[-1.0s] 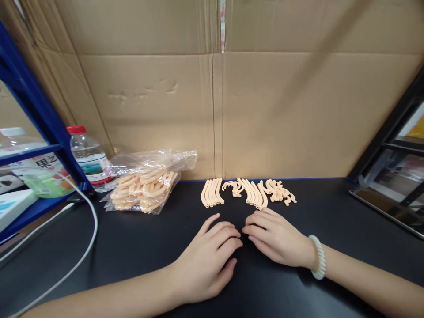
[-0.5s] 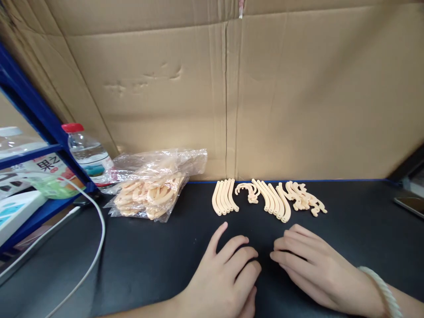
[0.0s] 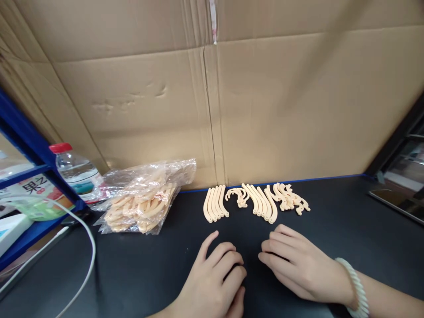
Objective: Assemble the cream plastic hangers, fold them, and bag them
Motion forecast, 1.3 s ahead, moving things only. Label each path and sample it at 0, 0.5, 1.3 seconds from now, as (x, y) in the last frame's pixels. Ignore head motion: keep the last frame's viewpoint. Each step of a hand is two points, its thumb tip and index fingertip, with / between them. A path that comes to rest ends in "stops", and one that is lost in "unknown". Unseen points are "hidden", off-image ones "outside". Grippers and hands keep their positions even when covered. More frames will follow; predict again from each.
left hand: (241, 282)/(249, 279) (236, 280)/(248, 281) (211, 253)/(211, 221)
right hand: (273, 263)/(259, 263) (270, 266)/(260, 266) (275, 262)/(267, 267)

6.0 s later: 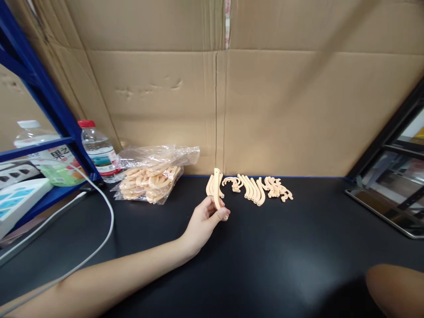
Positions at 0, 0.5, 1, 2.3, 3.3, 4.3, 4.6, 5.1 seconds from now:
cream hanger arm: (217, 194) (210, 194) (212, 194) (209, 206) (215, 211) stops
cream hanger hook: (231, 181) (231, 181) (230, 181) (249, 205) (245, 201) (243, 201) stops
left hand: (230, 208)/(223, 207) (229, 208)/(220, 207) (229, 208)/(221, 207) (234, 217)/(229, 214) (237, 226)/(232, 224) stops

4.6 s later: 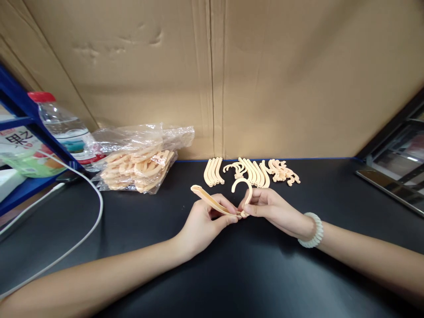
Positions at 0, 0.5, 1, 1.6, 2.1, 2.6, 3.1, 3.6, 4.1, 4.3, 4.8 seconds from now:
cream hanger arm: (213, 202) (213, 203) (214, 200) (207, 193) (205, 193) (202, 194) (201, 194) (200, 195) (204, 200) (205, 200) (208, 202)
cream hanger hook: (248, 187) (245, 187) (246, 189) (246, 184) (246, 183) (238, 183) (236, 182) (235, 184) (229, 196) (229, 196) (232, 200)
cream hanger arm: (246, 170) (246, 170) (246, 170) (246, 170) (249, 167) (254, 164) (262, 155) (244, 168) (256, 181) (258, 183) (250, 190)
left hand: (241, 219)/(236, 217) (242, 220)/(236, 218) (244, 219)/(236, 219) (238, 212)/(238, 202) (236, 211)/(240, 202) (236, 210)/(236, 204) (236, 207)/(234, 203) (238, 207)/(234, 203) (240, 212)/(236, 206) (240, 212)/(237, 208) (244, 218)/(239, 215)
right hand: (241, 209)/(246, 211) (237, 208)/(245, 212) (236, 209)/(244, 214) (249, 190)/(243, 195) (252, 182)/(246, 182) (264, 166)/(256, 166) (263, 169)/(256, 168) (257, 187)/(253, 173) (244, 202)/(242, 197) (244, 202)/(240, 200) (240, 210)/(238, 210)

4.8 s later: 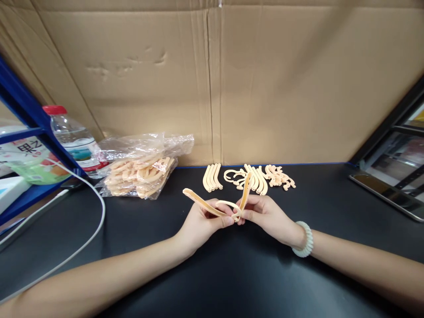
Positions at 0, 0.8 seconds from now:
cream hanger arm: (207, 206) (197, 197)
cream hanger hook: (229, 204) (234, 185)
left hand: (240, 221)/(236, 218) (231, 203)/(225, 206)
right hand: (237, 214)/(235, 214) (244, 197)/(248, 195)

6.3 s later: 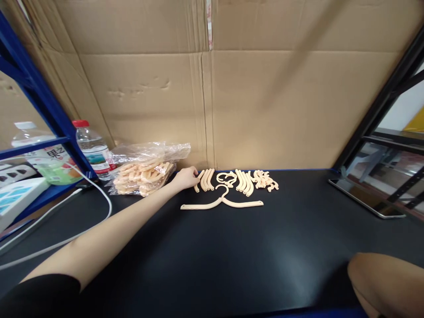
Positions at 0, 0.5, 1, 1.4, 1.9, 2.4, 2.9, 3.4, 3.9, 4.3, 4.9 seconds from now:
cream hanger arm: (198, 180) (193, 178) (208, 193) (203, 198) (205, 204) (199, 209) (200, 210) (201, 213) (201, 220) (203, 221) (203, 212)
cream hanger hook: (227, 178) (227, 178) (227, 178) (227, 178) (228, 174) (236, 176) (235, 194) (240, 198) stops
left hand: (200, 178)/(198, 174) (199, 177)/(197, 174) (217, 193)/(214, 194) (210, 198)/(209, 199) (216, 205)/(212, 203) (220, 218)/(216, 213) (221, 219)/(218, 216) (220, 220)/(219, 218) (221, 222)/(218, 225) stops

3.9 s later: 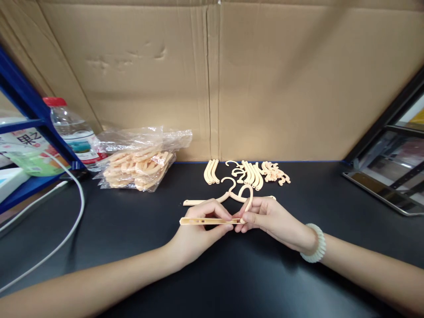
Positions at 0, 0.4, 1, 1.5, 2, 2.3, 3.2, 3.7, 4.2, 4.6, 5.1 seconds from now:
cream hanger arm: (209, 221) (211, 221) (211, 211) (211, 208) (209, 204) (210, 202) (206, 199) (205, 199) (206, 200) (204, 207) (204, 215)
cream hanger hook: (250, 193) (250, 195) (252, 197) (250, 195) (248, 193) (243, 194) (229, 191) (228, 191) (230, 193) (230, 200) (225, 216)
cream hanger arm: (260, 178) (260, 178) (260, 178) (260, 178) (260, 178) (260, 178) (259, 176) (272, 163) (255, 176) (258, 187) (253, 189)
left hand: (233, 223)/(230, 227) (235, 224)/(229, 228) (235, 224)/(230, 225) (237, 223)/(229, 223) (237, 220)/(225, 216) (238, 220)/(229, 216) (235, 217)/(230, 211) (235, 217)/(228, 212) (237, 217)/(230, 214) (237, 219)/(232, 218) (239, 225)/(235, 223)
right hand: (240, 216)/(239, 218) (236, 217)/(239, 219) (234, 217)/(239, 220) (232, 216)/(239, 218) (233, 213)/(236, 218) (239, 203)/(236, 211) (259, 186)/(257, 188) (276, 165)/(269, 164) (262, 186)/(260, 177) (249, 201)/(245, 192) (246, 204)/(241, 203)

